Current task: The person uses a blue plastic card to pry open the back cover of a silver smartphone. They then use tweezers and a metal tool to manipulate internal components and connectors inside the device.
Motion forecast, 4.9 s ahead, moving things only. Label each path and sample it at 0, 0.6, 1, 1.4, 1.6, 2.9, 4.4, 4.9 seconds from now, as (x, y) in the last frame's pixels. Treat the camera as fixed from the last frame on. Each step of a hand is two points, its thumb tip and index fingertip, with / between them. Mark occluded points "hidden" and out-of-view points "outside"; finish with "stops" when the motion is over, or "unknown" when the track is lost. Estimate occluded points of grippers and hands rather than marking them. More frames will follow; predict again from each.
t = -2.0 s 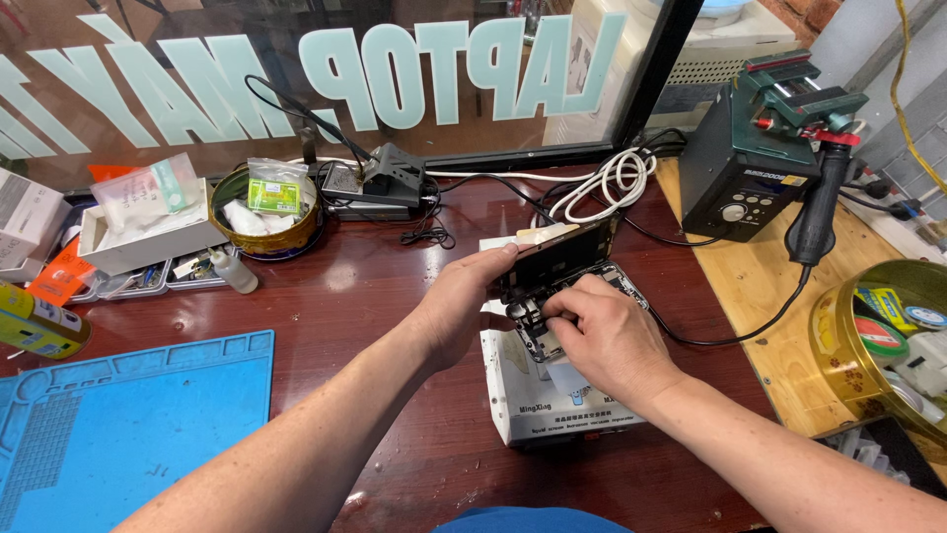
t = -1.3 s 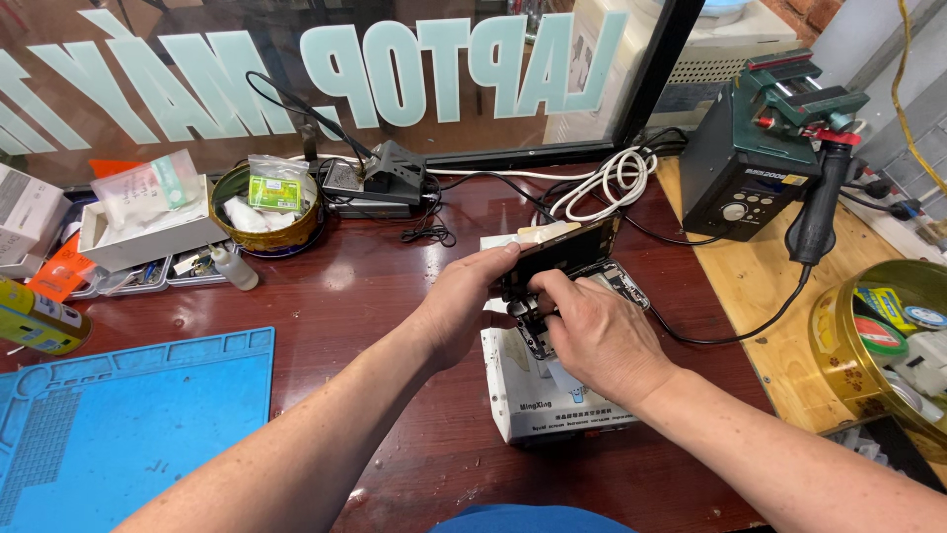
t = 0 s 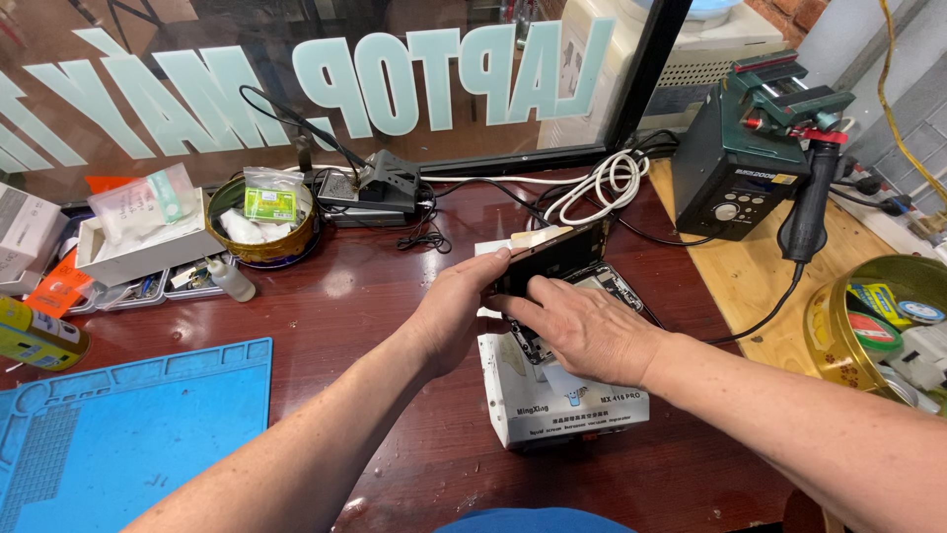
black-screened smartphone: (562, 284) (562, 286) (563, 287) (558, 298) (575, 302) (589, 302) stops
yellow spray can: (33, 336) (33, 336) (33, 336) (33, 336) (33, 336) (33, 336) (304, 269) (293, 296)
left hand: (501, 254)/(529, 265) (503, 254)/(532, 260) (504, 253)/(533, 259) (516, 267)/(535, 265) (539, 324)/(542, 291) (322, 318)/(337, 338) (276, 293)/(272, 235) (164, 315)/(187, 297)
right hand: (549, 330)/(499, 301) (551, 336)/(543, 321) (549, 329)/(546, 319) (590, 283)/(591, 281) (647, 232)/(645, 234) (326, 317)/(317, 319) (305, 291)/(343, 242) (295, 352)/(310, 358)

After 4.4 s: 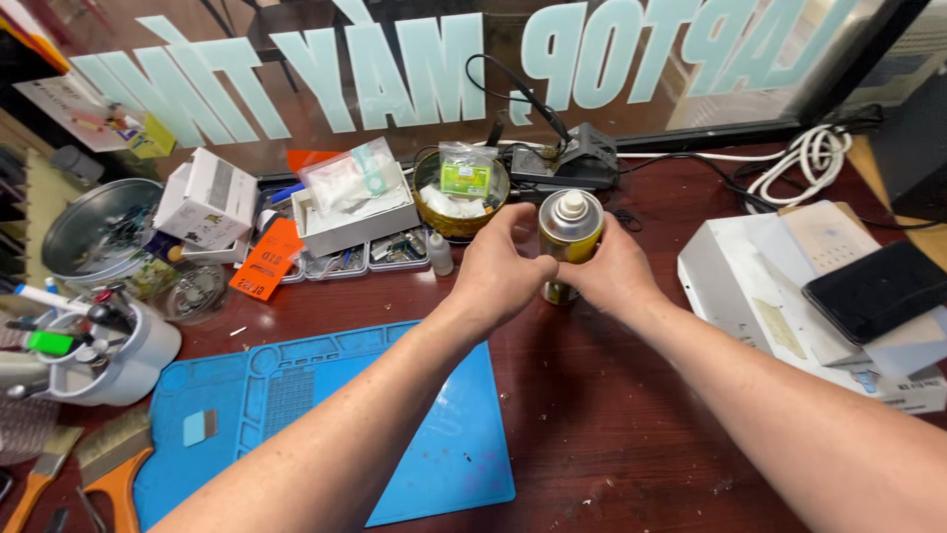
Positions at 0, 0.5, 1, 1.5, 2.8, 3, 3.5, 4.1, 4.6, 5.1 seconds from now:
yellow spray can: (567, 244) (628, 262) stops
left hand: (547, 267)/(528, 210) (446, 284)/(453, 268) (171, 305)/(186, 294) outside outside outside outside outside outside outside
right hand: (547, 268)/(577, 220) (534, 327)/(535, 334) (142, 340)/(147, 354) outside outside outside outside outside outside outside

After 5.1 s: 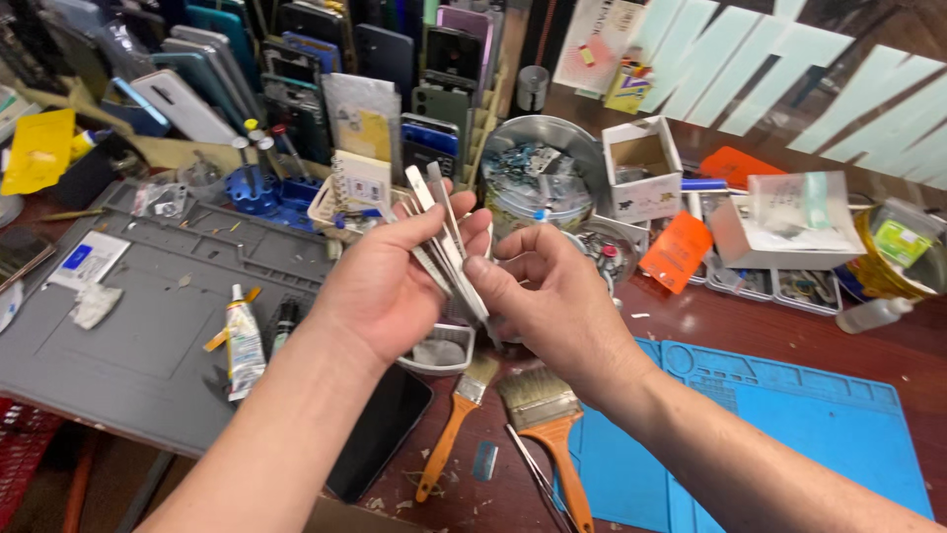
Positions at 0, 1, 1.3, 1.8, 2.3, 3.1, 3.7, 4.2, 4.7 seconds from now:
bunch of metal tweezers: (445, 246) (877, 416) (881, 411) (901, 434) stops
brass screwdriver: hidden hidden hidden hidden (329, 338) (798, 264) (560, 221) (483, 210) (434, 212)
grey precision screwdriver: hidden hidden hidden hidden hidden hidden hidden (269, 171) (351, 192)
left hand: (434, 208)/(456, 199) (859, 345)/(808, 369) (867, 352)/(840, 350) (432, 312)/(426, 310) (317, 359)/(294, 360) (664, 271)/(660, 255) (294, 186)/(292, 179) (256, 158)/(272, 161) (334, 173)/(360, 180)
right hand: (479, 268)/(496, 268) (891, 441)/(881, 427) (889, 406)/(873, 387) (662, 350)/(627, 329) (630, 335)/(605, 324) (671, 249)/(635, 232) (534, 206)/(513, 214) (492, 196)/(481, 203) (450, 197)/(430, 203)

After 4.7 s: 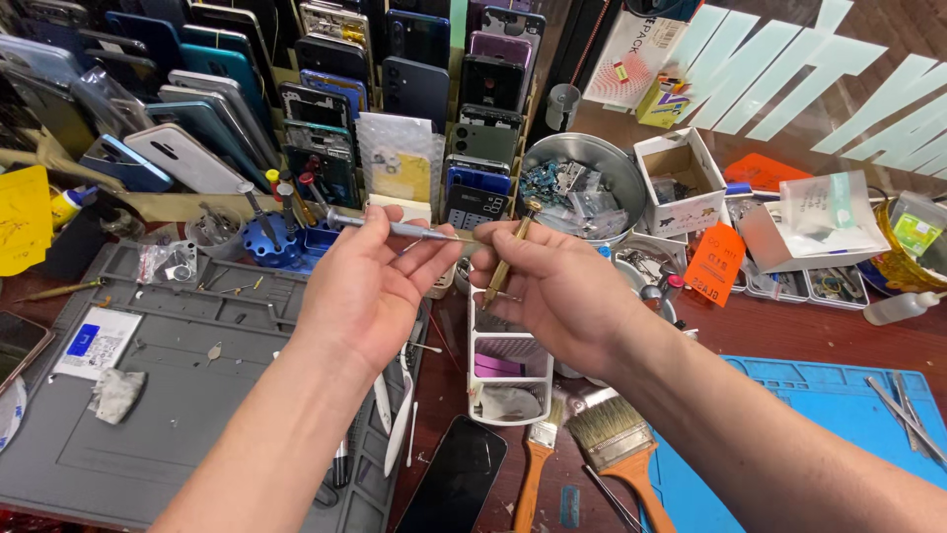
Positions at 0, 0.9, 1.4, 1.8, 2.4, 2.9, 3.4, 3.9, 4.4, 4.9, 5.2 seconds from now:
brass screwdriver: (507, 256) (550, 245) (473, 247) (473, 252) (482, 251) (515, 332) (628, 367) (879, 420) (779, 350) (801, 330) (807, 320)
grey precision screwdriver: (392, 227) (263, 208) (267, 193) (213, 200) (249, 216) (266, 212) stops
left hand: (372, 208)/(399, 212) (292, 237)/(275, 236) (251, 179)/(273, 186) (230, 196)/(237, 191) (267, 227)/(259, 226) (363, 239)/(362, 255) (522, 315)/(528, 327) (630, 300)/(607, 273) (657, 382)/(639, 361) (645, 392)/(638, 381) (657, 393)/(650, 383)
right hand: (506, 230)/(483, 236) (541, 235)/(522, 249) (483, 227)/(463, 244) (482, 235)/(462, 252) (496, 236)/(477, 249) (491, 323)/(477, 311) (541, 374)/(538, 364) (696, 373)/(689, 373) (664, 340)/(661, 311) (686, 309)/(686, 307) (697, 299)/(701, 302)

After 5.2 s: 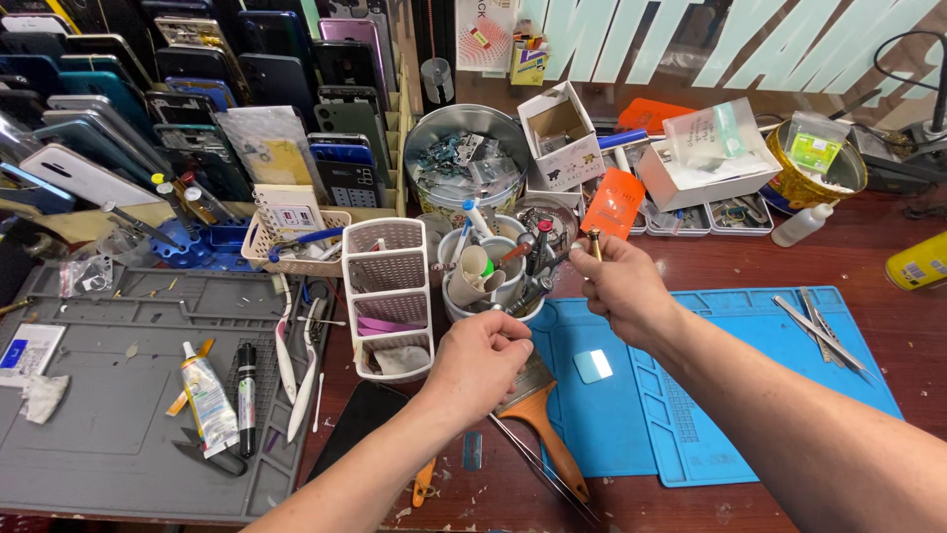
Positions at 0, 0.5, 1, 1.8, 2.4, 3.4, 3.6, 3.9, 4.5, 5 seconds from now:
yellow spray can: (920, 262) (920, 262) (920, 262) (920, 262) (920, 262) (920, 262) (920, 262) (920, 262) (920, 262) (875, 227)
bunch of metal tweezers: (817, 329) (817, 329) (817, 329) (817, 329) (817, 329) (789, 343) (789, 336) (830, 330) stops
flat metal pry tool: hidden hidden hidden hidden hidden hidden (787, 297) (881, 292) outside outside
brass screwdriver: (596, 250) hidden hidden (842, 287) (801, 353) (770, 335) stops
slim silver screwdriver: hidden (618, 248) (675, 264) (750, 309) (708, 348) (736, 327) stops
left hand: (528, 346)/(528, 339) (550, 317)/(548, 287) (626, 290)/(632, 300) (769, 326)/(760, 329) (722, 354)/(713, 362) (762, 361)/(754, 367) (783, 329)/(772, 333) (860, 268)/(850, 280) outside outside
right hand: (573, 250)/(579, 254) (673, 220)/(662, 235) (722, 240)/(708, 252) (802, 299)/(781, 280) (763, 352)/(759, 343) (769, 335)/(783, 332) (786, 312)/(792, 317) (919, 307)/(896, 299) outside outside

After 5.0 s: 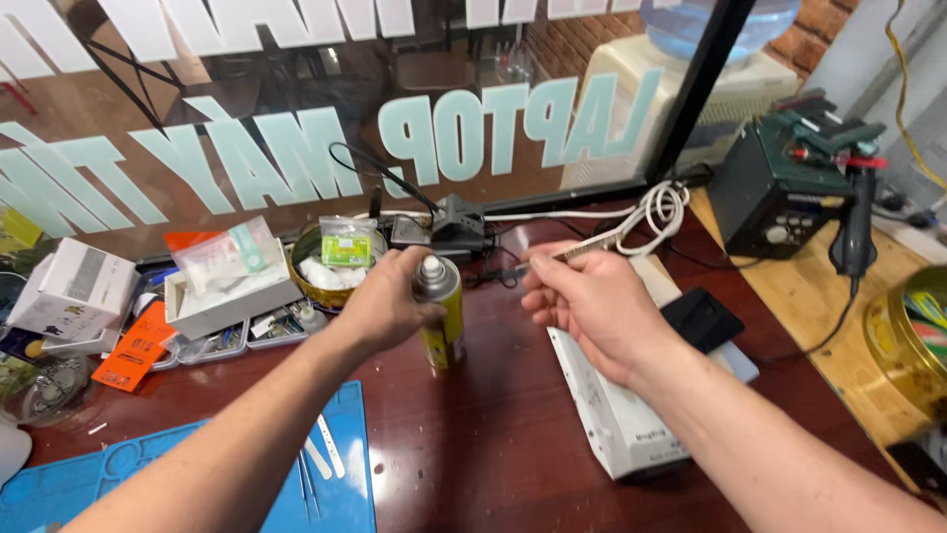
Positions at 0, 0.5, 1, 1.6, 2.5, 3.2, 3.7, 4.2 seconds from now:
black-screened smartphone: (698, 320) (698, 320) (698, 320) (698, 320) (698, 320) (698, 320) (698, 320) (707, 339)
yellow spray can: (440, 311) (440, 321) (432, 322) (431, 328) (439, 335) (436, 336) (457, 335) (484, 334)
flat metal pry tool: (574, 252) (556, 275) (503, 278) (489, 269) (489, 268) (489, 271) (659, 254) (805, 305)
left hand: (440, 316)/(432, 257) (465, 320)/(411, 270) (438, 329)/(409, 251) (426, 269)/(424, 266) (440, 272)/(433, 273) (437, 272)/(430, 274) (480, 284)/(462, 265) (705, 392)/(675, 327)
right hand: (541, 258)/(530, 267) (526, 267)/(517, 274) (479, 276)/(481, 279) (459, 268)/(460, 269) (465, 267)/(464, 265) (464, 269)/(462, 271) (631, 253)/(633, 249) (780, 301)/(772, 303)

